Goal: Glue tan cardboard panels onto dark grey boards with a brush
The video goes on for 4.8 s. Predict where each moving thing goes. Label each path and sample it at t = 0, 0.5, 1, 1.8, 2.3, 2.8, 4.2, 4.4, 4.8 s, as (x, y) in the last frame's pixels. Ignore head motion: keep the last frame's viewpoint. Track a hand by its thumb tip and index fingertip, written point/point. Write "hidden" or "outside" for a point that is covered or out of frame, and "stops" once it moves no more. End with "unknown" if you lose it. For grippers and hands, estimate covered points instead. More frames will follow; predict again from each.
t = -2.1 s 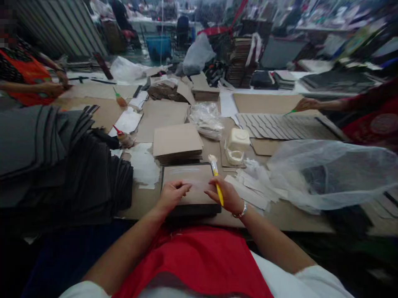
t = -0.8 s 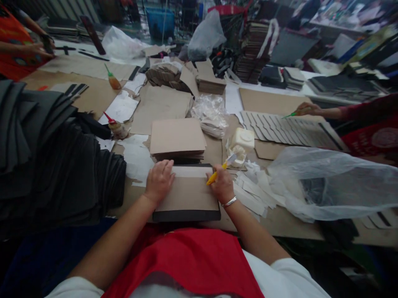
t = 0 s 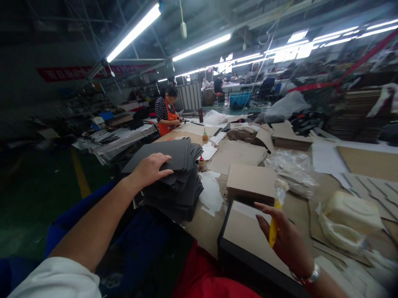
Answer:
yellow-handled glue brush: (277, 212) (233, 193) (278, 218) (311, 254) (262, 175) hidden (324, 212) (341, 242) (313, 252)
dark grey board: (155, 156) (157, 158) (217, 202) (259, 239) (256, 265) stops
tan cardboard panel: (251, 179) (251, 179) (251, 179) (251, 179) (251, 179) (251, 179) (268, 178) (271, 211) (258, 235)
left hand: (172, 169)/(171, 159) (172, 173)/(173, 164) (239, 261)/(270, 268) (232, 257)/(236, 239) (267, 213)/(266, 195) (264, 204)/(263, 194) (261, 188)/(255, 182) (238, 198)/(238, 201) (232, 218)/(229, 222)
right hand: (257, 218)/(261, 210) (218, 201)/(217, 193) (254, 216)/(262, 210) (295, 255)/(299, 253) (260, 171)/(257, 176) unknown

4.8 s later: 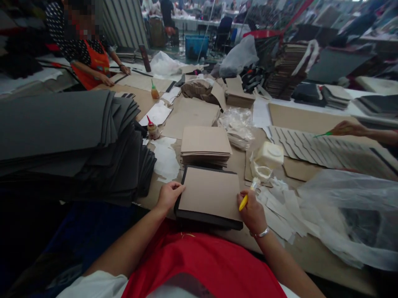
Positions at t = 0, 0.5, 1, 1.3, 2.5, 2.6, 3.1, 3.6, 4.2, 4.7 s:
yellow-handled glue brush: (249, 195) (246, 193) (243, 192) (245, 191) (209, 166) (206, 167) (289, 192) (258, 211) (291, 210) (281, 203)
white fabric strip: hidden hidden hidden hidden hidden hidden (274, 216) (271, 217) (276, 213) (259, 196)
left hand: (185, 187)/(183, 190) (186, 184)/(183, 188) (187, 185)/(184, 189) (188, 185)/(184, 189) (205, 202)/(205, 184) (205, 202)/(204, 185) (207, 202)/(208, 192) (209, 203)/(212, 198) (245, 200)/(247, 183) (248, 185)/(244, 186)
right hand: (239, 196)/(241, 194) (237, 195)/(239, 193) (238, 195)/(238, 193) (238, 194)/(238, 193) (205, 162)/(205, 166) (203, 163)/(203, 167) (285, 192)/(277, 185) (250, 218)/(247, 213) (277, 208)/(281, 203) (265, 205)/(270, 201)

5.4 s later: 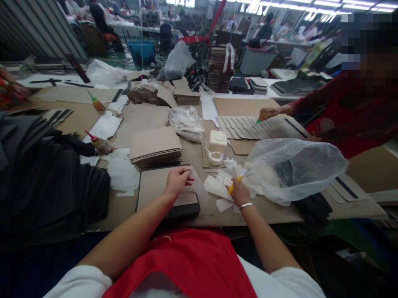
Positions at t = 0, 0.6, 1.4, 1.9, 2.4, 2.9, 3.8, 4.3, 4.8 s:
yellow-handled glue brush: (238, 180) (194, 171) (193, 162) (179, 172) (186, 165) (141, 172) (194, 175) (156, 130) (148, 123)
white fabric strip: (198, 185) (160, 180) (161, 169) (160, 170) (95, 187) (95, 187) hidden hidden hidden
dark grey board: outside outside outside outside outside outside (170, 190) (169, 194) (169, 194)
left hand: (193, 171)/(192, 171) (144, 178)/(144, 180) (147, 173)/(144, 179) (167, 185)/(167, 172) outside outside (162, 221)/(163, 204) (170, 167)/(167, 152) (172, 162)/(166, 148)
right hand: (230, 185)/(233, 181) (185, 177)/(188, 175) (184, 167)/(187, 163) (176, 179)/(174, 176) (174, 175)/(178, 166) (122, 180)/(129, 174) (185, 184)/(190, 179) (150, 125)/(154, 132) (144, 120)/(145, 124)

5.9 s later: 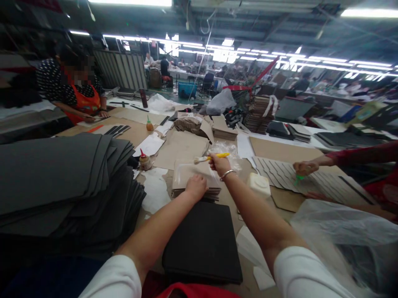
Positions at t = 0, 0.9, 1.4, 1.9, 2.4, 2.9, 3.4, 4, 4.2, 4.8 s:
yellow-handled glue brush: (211, 158) (241, 191) (258, 222) (244, 230) (239, 224) (236, 225) (235, 224) (230, 221) (239, 221) (202, 204)
tan cardboard panel: (196, 175) (208, 153) (211, 192) (204, 240) (202, 229) (201, 229) (202, 231) (201, 229) (201, 228) (204, 232)
left hand: (208, 188)/(204, 182) (187, 158)/(187, 159) (192, 213)/(185, 215) (176, 233)/(174, 240) (178, 215)/(174, 223) (179, 217)/(174, 225) (180, 217)/(174, 225) (177, 217)/(172, 223) (178, 219)/(179, 213) (194, 243)/(191, 224)
right hand: (209, 153)/(208, 157) (234, 187)/(235, 189) (246, 217)/(251, 217) (235, 235)/(237, 232) (230, 226)/(232, 225) (231, 228)/(232, 226) (231, 229)/(229, 225) (227, 230)/(227, 226) (229, 224)/(236, 222) (201, 198)/(201, 203)

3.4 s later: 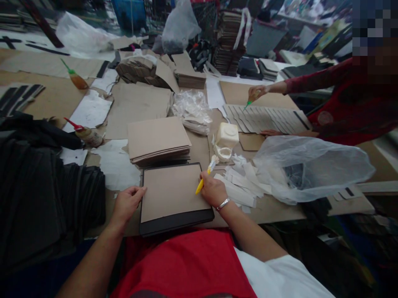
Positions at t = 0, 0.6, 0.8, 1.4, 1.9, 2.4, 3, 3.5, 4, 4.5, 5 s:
yellow-handled glue brush: (206, 176) (201, 175) (208, 173) (166, 169) (238, 171) (224, 196) (225, 197) (203, 165) (203, 162) (207, 166) (211, 173)
white fabric strip: hidden hidden hidden hidden (234, 199) (235, 198) (204, 208) (170, 176) (169, 173) (168, 177) (148, 200)
left hand: (146, 188)/(142, 197) (144, 189)/(139, 195) (144, 191)/(145, 184) (166, 206)/(161, 190) (167, 206)/(161, 192) (166, 206)/(160, 188) (190, 194)/(184, 193) (149, 174)/(146, 182) (149, 172)/(146, 180) (152, 176)/(145, 164) (94, 254)/(94, 223)
right hand: (202, 182)/(201, 179) (199, 184)/(199, 180) (199, 179)/(206, 175) (162, 164)/(165, 169) (236, 172)/(228, 165) (222, 203)/(218, 199) (213, 209)/(217, 197) (195, 171)/(197, 166) (195, 169)/(197, 163) (191, 172)/(193, 164) (199, 182)/(199, 172)

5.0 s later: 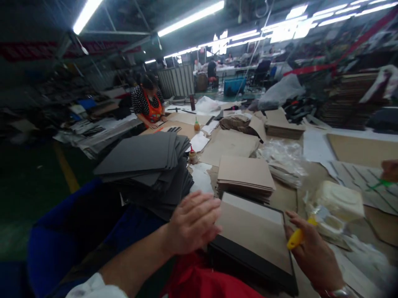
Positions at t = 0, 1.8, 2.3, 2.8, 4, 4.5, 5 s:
yellow-handled glue brush: (307, 228) (343, 226) (364, 243) (397, 243) hidden (312, 185) (314, 198)
tan cardboard panel: (246, 172) (246, 172) (246, 172) (246, 172) (246, 172) (244, 174) (255, 149)
left hand: (212, 221)/(218, 204) (227, 253)/(233, 236) (247, 237)/(246, 219) (258, 202)/(259, 190) (254, 189)/(252, 180) (254, 188)/(251, 185) unknown
right hand: (286, 228)/(288, 219) (334, 222)/(339, 220) (355, 239)/(349, 237) (386, 227)/(374, 229) unknown

